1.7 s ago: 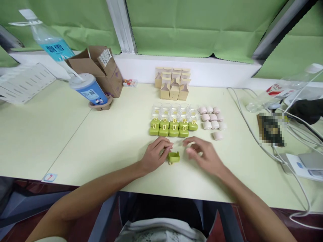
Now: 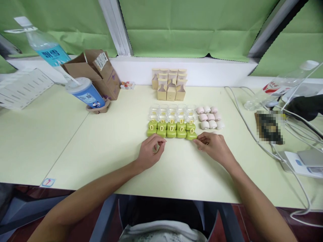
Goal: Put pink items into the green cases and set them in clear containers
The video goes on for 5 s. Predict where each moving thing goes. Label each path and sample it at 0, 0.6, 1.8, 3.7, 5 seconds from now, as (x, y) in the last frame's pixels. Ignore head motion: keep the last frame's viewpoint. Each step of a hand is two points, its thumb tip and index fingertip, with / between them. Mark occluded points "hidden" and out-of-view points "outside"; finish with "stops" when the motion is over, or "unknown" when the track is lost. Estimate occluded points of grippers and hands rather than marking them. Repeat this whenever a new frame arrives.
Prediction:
left hand: (163, 142)/(166, 144) (162, 141)/(165, 142) (139, 124)/(140, 120) (141, 125)/(142, 121) (141, 126)/(143, 121)
right hand: (193, 139)/(197, 142) (222, 122)/(222, 121) (208, 108)/(209, 105) unknown

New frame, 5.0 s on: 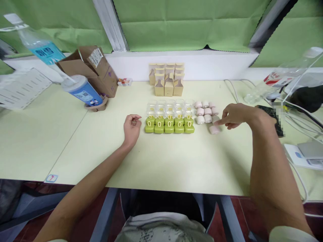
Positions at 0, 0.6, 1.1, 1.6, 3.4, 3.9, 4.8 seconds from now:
green case: (149, 128) (149, 128) (149, 128) (149, 128) (149, 128) (151, 129) (166, 146)
left hand: (139, 123)/(140, 118) (139, 123)/(140, 119) (139, 117)/(139, 116) (130, 110)/(129, 118) (139, 109)/(130, 118) (150, 138)/(153, 135) (165, 149)/(170, 141)
right hand: (213, 124)/(221, 121) (216, 130)/(222, 127) (239, 99)/(235, 107) (242, 109)/(242, 122) (244, 110)/(234, 115) (188, 136)/(192, 142) (168, 154)/(166, 148)

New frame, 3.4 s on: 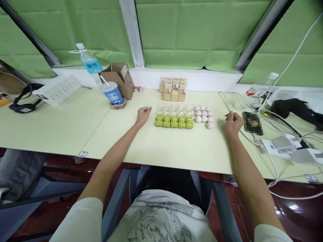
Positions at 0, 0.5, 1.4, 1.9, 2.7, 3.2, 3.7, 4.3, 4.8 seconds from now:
green case: (159, 123) (160, 123) (173, 131) (174, 135) (173, 135) (161, 123) stops
small yellow loop: (159, 119) hidden hidden hidden (176, 137) (187, 136) (198, 134) stops
left hand: (152, 107)/(145, 113) (159, 129)/(161, 127) (171, 135)/(175, 129) (175, 143)/(174, 134) (176, 147)/(176, 136) (158, 129)/(160, 124) (159, 121)/(159, 117) (163, 127)/(163, 114) (165, 128)/(163, 118)
right hand: (231, 111)/(225, 116) (189, 128)/(192, 133) (174, 138)/(172, 134) (179, 138)/(175, 138) (176, 139)/(176, 140) (196, 137)/(191, 138) unknown

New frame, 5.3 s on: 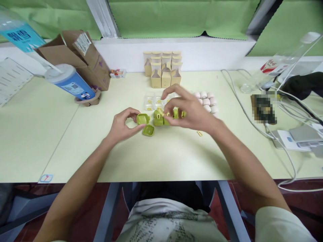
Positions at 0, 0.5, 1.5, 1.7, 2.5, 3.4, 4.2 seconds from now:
green case: (148, 130) (148, 130) (148, 130) (148, 130) (140, 139) (143, 137) (150, 121)
green case: (143, 119) (138, 123) (142, 126) (139, 127) (141, 127) (144, 128) (149, 113)
small yellow loop: (166, 115) (213, 130) stops
left hand: (146, 125)/(140, 116) (141, 124)/(137, 120) (141, 133)/(143, 125) (140, 135)/(141, 126) (134, 135)/(140, 129) (140, 132)/(145, 129) (148, 117)/(151, 116)
right hand: (166, 116)/(167, 117) (219, 130)/(217, 129) (217, 131)/(215, 132) stops

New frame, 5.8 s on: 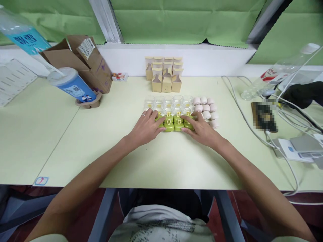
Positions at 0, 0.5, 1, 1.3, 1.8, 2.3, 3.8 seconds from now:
green case: (188, 126) (191, 151) stops
green case: (159, 126) (158, 150) (155, 153) (152, 155) stops
green case: (169, 127) (169, 152) stops
green case: (179, 126) (180, 151) (180, 153) (180, 155) stops
green case: (159, 118) (158, 140) (158, 141) (159, 139) (162, 135) (163, 126) (168, 123)
green case: (169, 119) (168, 141) (168, 142) (168, 141) (174, 132) stops
green case: (178, 119) (179, 141) (179, 143) (180, 141) stops
green case: (187, 118) (190, 141) (191, 140) stops
left hand: (164, 127)/(164, 118) (163, 153)/(164, 140) (159, 140)/(162, 139) (160, 142)/(168, 136) (170, 131)/(166, 136) (165, 118)/(166, 121) (165, 128)/(173, 120)
right hand: (182, 128)/(181, 117) (184, 156)/(183, 139) (181, 141)/(178, 142) (176, 143)/(174, 141) (174, 125)/(171, 128) (168, 122)/(166, 125) (185, 120)/(180, 127)

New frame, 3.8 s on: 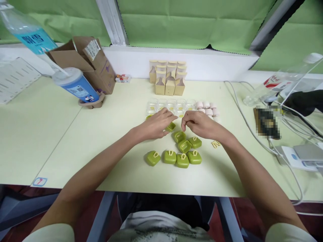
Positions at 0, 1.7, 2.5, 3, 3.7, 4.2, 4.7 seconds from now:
green case: (171, 126) hidden hidden hidden (183, 117) (190, 123) (190, 126)
green case: (179, 136) (179, 133) (173, 126) stops
green case: (184, 145) (184, 145) (184, 132) (184, 133) (180, 133) (180, 133) (182, 130)
small yellow loop: (184, 130) (215, 144) (215, 144) (215, 144) (215, 144) (215, 144) hidden
small yellow loop: hidden hidden hidden (188, 133) (208, 146) stops
left hand: (168, 131)/(176, 123) (176, 137)/(188, 131) (189, 142)/(190, 121) (186, 142)/(188, 127) (186, 124)/(182, 111) (172, 131)/(173, 129) (165, 127)/(170, 131)
right hand: (189, 124)/(183, 131) (208, 137)/(208, 137) (186, 130)/(183, 133) (196, 134)/(194, 134) (182, 123)/(181, 118) (191, 127)/(194, 132) (187, 126)/(185, 129)

